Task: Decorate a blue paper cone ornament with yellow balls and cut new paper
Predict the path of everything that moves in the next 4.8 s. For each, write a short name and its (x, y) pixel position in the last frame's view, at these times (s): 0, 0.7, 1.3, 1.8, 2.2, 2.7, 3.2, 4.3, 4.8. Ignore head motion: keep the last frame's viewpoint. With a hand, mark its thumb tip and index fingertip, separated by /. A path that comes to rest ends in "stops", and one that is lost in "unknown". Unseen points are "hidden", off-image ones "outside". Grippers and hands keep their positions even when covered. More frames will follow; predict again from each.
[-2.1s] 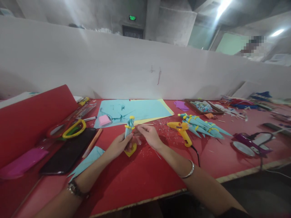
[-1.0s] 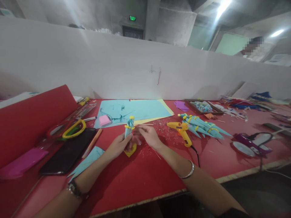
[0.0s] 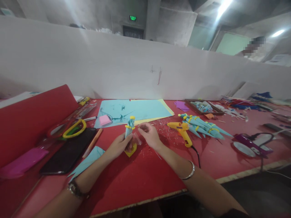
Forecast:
blue paper cone ornament with yellow balls: (130, 129) (131, 129) (131, 130) (132, 131) (132, 131) (130, 127) (133, 129) (207, 104) (198, 125)
left hand: (135, 133)/(131, 145) (136, 134)/(132, 143) (136, 135)/(134, 144) (136, 136)/(134, 145) (136, 136)/(133, 144) (133, 134)/(132, 145) (133, 137)/(134, 135) unknown
right hand: (139, 129)/(138, 128) (140, 128)/(137, 126) (136, 131)/(133, 131) (137, 130)/(134, 130) (138, 130)/(136, 130) (135, 131)/(135, 126) (129, 138)/(130, 130) (193, 115)/(189, 117) (192, 131)/(196, 132)

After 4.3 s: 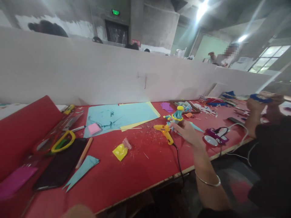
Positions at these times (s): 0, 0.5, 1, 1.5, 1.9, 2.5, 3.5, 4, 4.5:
blue paper cone ornament with yellow balls: (176, 117) (177, 127) stops
large light blue paper sheet: (133, 114) (133, 114) (133, 114) (133, 114) (133, 114) hidden (129, 93) (139, 101) (123, 194)
small plastic bag of yellow balls: (121, 151) (121, 151) (121, 151) hidden hidden hidden (125, 152) (119, 151) (111, 148)
right hand: (171, 123)/(169, 123) (175, 132)/(178, 132) unknown

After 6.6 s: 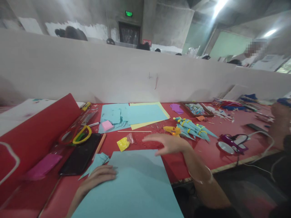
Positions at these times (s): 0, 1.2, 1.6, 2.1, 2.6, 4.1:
large light blue paper sheet: (134, 189) (147, 197) (140, 171) stops
left hand: (107, 179)/(117, 178) outside/(134, 203) (125, 185)/(119, 172) (146, 186)/(147, 173) (150, 189)/(154, 173) (149, 191)/(153, 176)
right hand: (154, 156)/(142, 141) (172, 188)/(165, 187) (163, 167)/(169, 177) (166, 165)/(164, 156) (165, 165)/(159, 163) (166, 164)/(162, 160)

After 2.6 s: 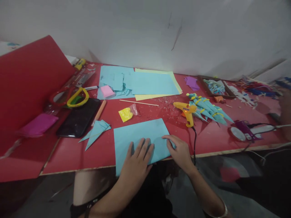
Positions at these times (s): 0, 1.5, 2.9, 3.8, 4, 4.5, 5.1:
left hand: (149, 160)/(154, 146) (148, 160)/(153, 148) (137, 158)/(152, 148) stops
right hand: (168, 141)/(161, 138) (168, 140)/(164, 135) (168, 136)/(164, 134) stops

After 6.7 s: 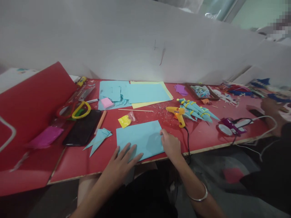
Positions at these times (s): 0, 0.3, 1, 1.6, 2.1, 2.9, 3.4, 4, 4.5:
left hand: (126, 163)/(142, 155) (123, 163)/(138, 156) (130, 161)/(134, 148) (128, 161)/(132, 145) (129, 161)/(132, 145) (124, 164)/(128, 147) (123, 165)/(126, 147) (124, 162)/(127, 146) (151, 155)/(154, 142)

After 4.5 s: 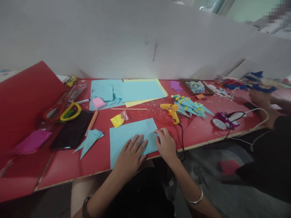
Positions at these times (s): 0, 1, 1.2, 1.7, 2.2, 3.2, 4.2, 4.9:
large light blue paper sheet: (134, 140) (134, 139) (134, 139) (135, 139) (137, 139) (137, 140) hidden (114, 138)
left hand: (144, 154)/(147, 141) (142, 152)/(147, 140) (139, 154)/(143, 141) (121, 160)/(125, 147) (119, 163)/(122, 148) (117, 162)/(127, 158) unknown
right hand: (158, 136)/(154, 133) (158, 135)/(154, 131) (158, 135)/(154, 131) (159, 135)/(155, 131) (132, 179)/(128, 160) (139, 160)/(135, 152) (171, 115)/(166, 118) (126, 128)/(127, 130)

